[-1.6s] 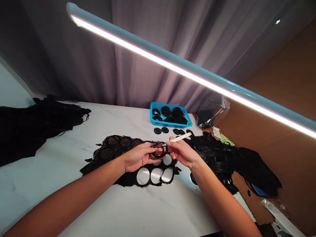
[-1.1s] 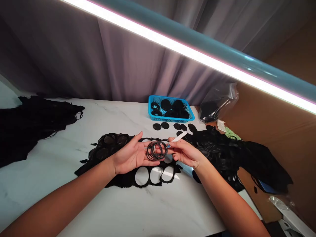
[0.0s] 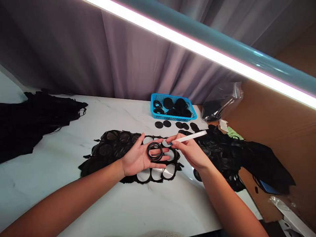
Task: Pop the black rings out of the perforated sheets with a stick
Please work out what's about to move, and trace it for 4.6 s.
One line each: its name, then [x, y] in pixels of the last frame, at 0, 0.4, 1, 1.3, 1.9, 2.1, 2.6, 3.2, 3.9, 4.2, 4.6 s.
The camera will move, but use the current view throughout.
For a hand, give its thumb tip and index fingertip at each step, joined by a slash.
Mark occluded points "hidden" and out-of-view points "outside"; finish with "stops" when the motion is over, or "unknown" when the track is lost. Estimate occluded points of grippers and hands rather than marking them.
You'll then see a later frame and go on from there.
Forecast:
white stick: [189, 137] [177, 142] [197, 110] [171, 99] [175, 131] [179, 132] [201, 125] [165, 137] [165, 137] [164, 143] [184, 134]
black perforated sheet: [130, 157] [130, 157] [130, 157] [130, 157] [131, 157] [132, 157] [156, 157] stops
bunch of black rings: [155, 151] [157, 154] [178, 116] [163, 106] hidden hidden hidden hidden hidden hidden hidden
left hand: [147, 133]/[164, 140] [149, 135]/[165, 140] [163, 156]/[161, 164] [164, 169]/[159, 180] [159, 180]/[165, 181] [164, 180]/[172, 180] [192, 181]/[200, 182] [154, 170]/[157, 156] [155, 171]/[157, 156] [155, 172]/[157, 156] [151, 174]/[157, 160]
right hand: [171, 141]/[172, 145] [162, 151]/[168, 153] [181, 115]/[186, 119] [162, 106]/[165, 107] [163, 139]/[164, 139] [168, 136]/[172, 138] [187, 129]/[192, 131] [156, 143]/[159, 144] [157, 143]/[160, 143] [156, 146]/[157, 148] [172, 136]/[174, 140]

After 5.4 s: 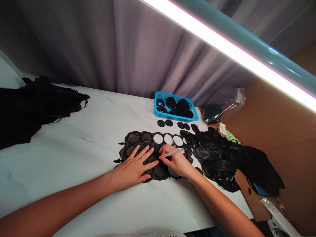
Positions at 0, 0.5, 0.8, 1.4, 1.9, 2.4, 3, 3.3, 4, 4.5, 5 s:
white stick: [172, 153] [192, 149] [177, 170] [169, 192] [165, 166] [159, 173] [174, 142] [158, 151] [156, 166] [158, 137] [156, 135]
left hand: [149, 176]/[159, 163] [148, 187]/[160, 173] [147, 194]/[161, 180] [147, 193]/[161, 180] [134, 200]/[147, 179] [132, 201]/[145, 183] [133, 203]/[146, 181] [137, 182]/[145, 163] [137, 181]/[145, 163] [142, 162]/[144, 146] [141, 162]/[145, 146]
right hand: [160, 158]/[163, 162] [178, 148]/[181, 153] [163, 174]/[168, 180] [165, 176]/[162, 178] [154, 167]/[156, 171] [147, 178]/[152, 184] [163, 141]/[164, 144] [147, 157]/[151, 161] [153, 152]/[151, 154] [148, 139]/[150, 142] [147, 141]/[150, 143]

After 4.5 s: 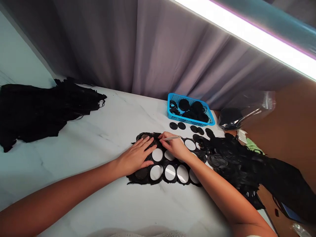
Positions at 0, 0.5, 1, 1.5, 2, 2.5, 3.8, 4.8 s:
white stick: [170, 138] [168, 137] [209, 127] [283, 168] [160, 170] [155, 171] [155, 151] [167, 130]
left hand: [153, 162]/[156, 146] [152, 162]/[157, 147] [151, 162]/[156, 147] [135, 139]/[133, 125] [131, 197]/[140, 185] [130, 196]/[140, 186] [137, 176]/[142, 165] [135, 176]/[142, 165]
right hand: [161, 140]/[163, 143] [159, 142]/[162, 144] [196, 123]/[194, 124] [244, 152]/[247, 156] [145, 177]/[149, 181] [143, 178]/[146, 182] [145, 158]/[148, 160] [164, 129]/[162, 131]

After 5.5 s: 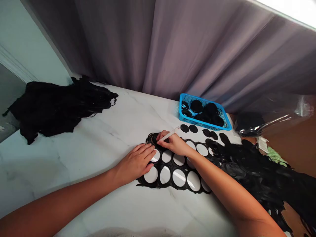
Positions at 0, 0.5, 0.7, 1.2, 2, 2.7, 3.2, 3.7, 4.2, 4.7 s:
white stick: [167, 136] [166, 141] [163, 154] [224, 120] [238, 168] [276, 164] [243, 173] [241, 178] [228, 198] [222, 181]
thin black ring: hidden hidden hidden [197, 118] [202, 155] [194, 157] [203, 161] [201, 159] [189, 161] [190, 162]
left hand: [152, 163]/[157, 154] [152, 162]/[158, 154] [152, 162]/[157, 155] [150, 160]/[156, 155] [200, 154]/[197, 159] [195, 153]/[188, 156] [199, 157]/[193, 160] [197, 152]/[188, 156] [186, 138]/[202, 154] [188, 137]/[200, 150]
right hand: [158, 142]/[160, 144] [156, 145]/[158, 147] [158, 145]/[156, 147] [201, 115]/[203, 121] [211, 155]/[210, 162] [259, 155]/[254, 157] [224, 153]/[212, 159] [218, 156]/[221, 166] [208, 166]/[217, 177] [205, 156]/[214, 168]

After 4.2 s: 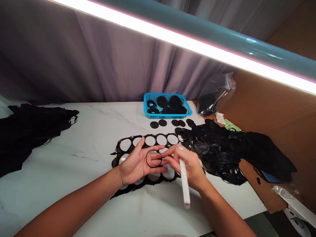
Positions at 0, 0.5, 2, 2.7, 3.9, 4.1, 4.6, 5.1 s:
white stick: [184, 181] [183, 167] [207, 139] [195, 143] [194, 174] [195, 171] [170, 184] [163, 209]
thin black ring: [154, 159] [155, 159] [179, 134] hidden hidden hidden hidden hidden
left hand: [147, 138]/[165, 148] [147, 137]/[165, 145] [149, 175]/[152, 153] [169, 177]/[172, 156] [156, 192]/[164, 177] [153, 200]/[164, 179] [144, 209]/[153, 186] [144, 206]/[153, 186]
right hand: [166, 158]/[176, 166] [166, 150]/[176, 157] [189, 133]/[181, 136] [181, 139]/[183, 143] [176, 171]/[179, 177] [179, 169]/[182, 174] [156, 185]/[159, 190] [155, 191]/[150, 194]

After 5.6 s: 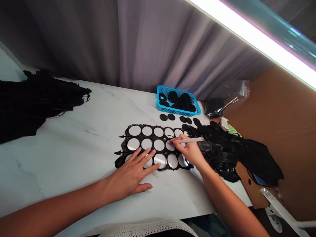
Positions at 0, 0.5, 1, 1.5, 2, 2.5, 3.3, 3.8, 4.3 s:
white stick: [188, 140] [173, 146] [170, 155] [187, 123] [172, 132] [179, 124] [170, 134] [187, 117] [168, 118]
left hand: [152, 184]/[160, 165] [156, 176]/[160, 161] [155, 177]/[160, 160] [155, 178]/[161, 162] [155, 156]/[158, 144] [155, 156]/[158, 144] [155, 156]/[159, 144] [155, 157]/[159, 145] [147, 154]/[148, 143]
right hand: [175, 141]/[176, 145] [161, 149]/[163, 153] [161, 154]/[159, 156] [179, 120]/[179, 124] [161, 135]/[165, 138] [168, 125]/[171, 129] [160, 137]/[162, 139] [182, 114]/[182, 116] [154, 124]/[161, 125]

